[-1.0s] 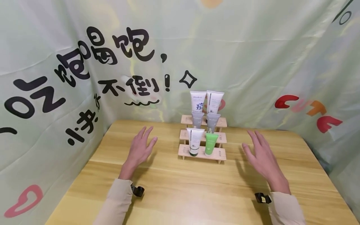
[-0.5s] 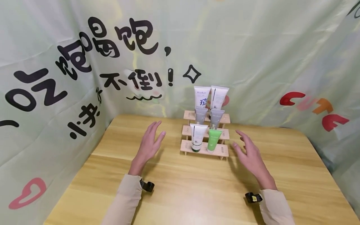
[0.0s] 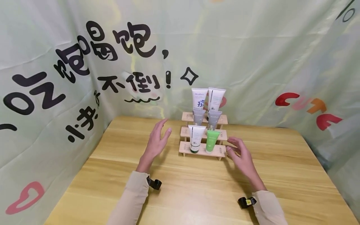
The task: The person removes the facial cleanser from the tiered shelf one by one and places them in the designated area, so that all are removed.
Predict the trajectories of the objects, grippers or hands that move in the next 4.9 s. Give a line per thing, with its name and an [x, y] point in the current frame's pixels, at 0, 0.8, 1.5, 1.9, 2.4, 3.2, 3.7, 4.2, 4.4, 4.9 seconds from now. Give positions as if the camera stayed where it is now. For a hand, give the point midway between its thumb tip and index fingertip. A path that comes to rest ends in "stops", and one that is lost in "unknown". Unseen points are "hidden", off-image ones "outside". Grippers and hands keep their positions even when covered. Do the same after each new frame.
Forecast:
white cleanser tube with blue band: [199, 102] [199, 102] [199, 102] [199, 102] [199, 102] [182, 107] [174, 116] [170, 124] [169, 124] [168, 127]
left hand: [172, 123] [183, 115] [192, 104] [196, 99] [199, 101] [182, 105] [174, 115] [170, 121] [169, 122] [168, 124]
right hand: [231, 143] [226, 150] stops

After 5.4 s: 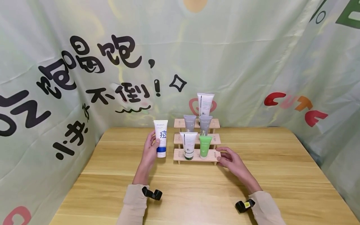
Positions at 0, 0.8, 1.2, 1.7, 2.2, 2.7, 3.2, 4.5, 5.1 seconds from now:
white cleanser tube with blue band: [161, 138] [163, 143] [164, 145] [165, 146] [164, 147] stops
left hand: [160, 135] [163, 139] [163, 139] [166, 140] [164, 141] [163, 143] [163, 142] [167, 133] [175, 123]

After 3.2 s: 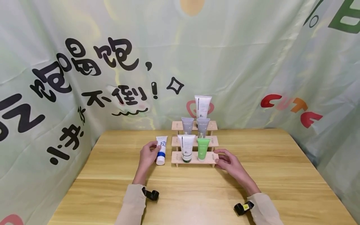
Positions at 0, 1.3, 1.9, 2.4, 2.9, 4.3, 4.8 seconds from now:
white cleanser tube with green cap: [202, 109] [202, 109] [202, 109] [202, 109] [202, 109] [202, 109] [194, 106]
left hand: [161, 145] [165, 135] [172, 126] [182, 115] [190, 105] [202, 105] [195, 100]

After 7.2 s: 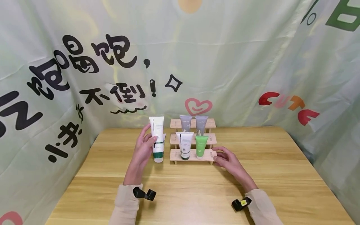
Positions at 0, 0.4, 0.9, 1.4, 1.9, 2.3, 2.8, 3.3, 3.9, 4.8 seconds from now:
white cleanser tube with green cap: [157, 136] [155, 135] [153, 139] [151, 141] [151, 145] [150, 146] [149, 147] [147, 149] stops
left hand: [156, 130] [153, 132] [149, 135] [147, 138] [147, 142] [147, 142] [147, 143] [145, 143] [145, 140] [166, 134]

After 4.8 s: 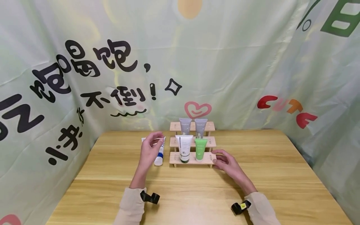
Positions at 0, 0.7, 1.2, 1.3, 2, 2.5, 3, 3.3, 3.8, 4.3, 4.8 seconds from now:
gray cleanser tube: [186, 128] [186, 128] [186, 128] [185, 127] [178, 128] [169, 133] [159, 138] [154, 138] [146, 138] [140, 140] [133, 140]
left hand: [166, 136] [179, 130] [185, 128] [186, 129] [179, 129] [169, 132] [159, 137] [154, 137] [145, 136] [139, 136] [134, 138]

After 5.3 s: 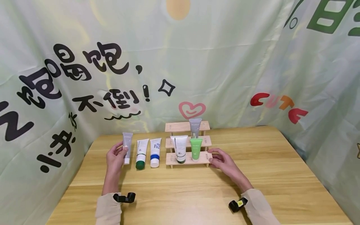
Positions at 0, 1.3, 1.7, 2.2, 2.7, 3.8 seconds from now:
left hand: [126, 146] [130, 150] [128, 151] [129, 145] [138, 138] [162, 133]

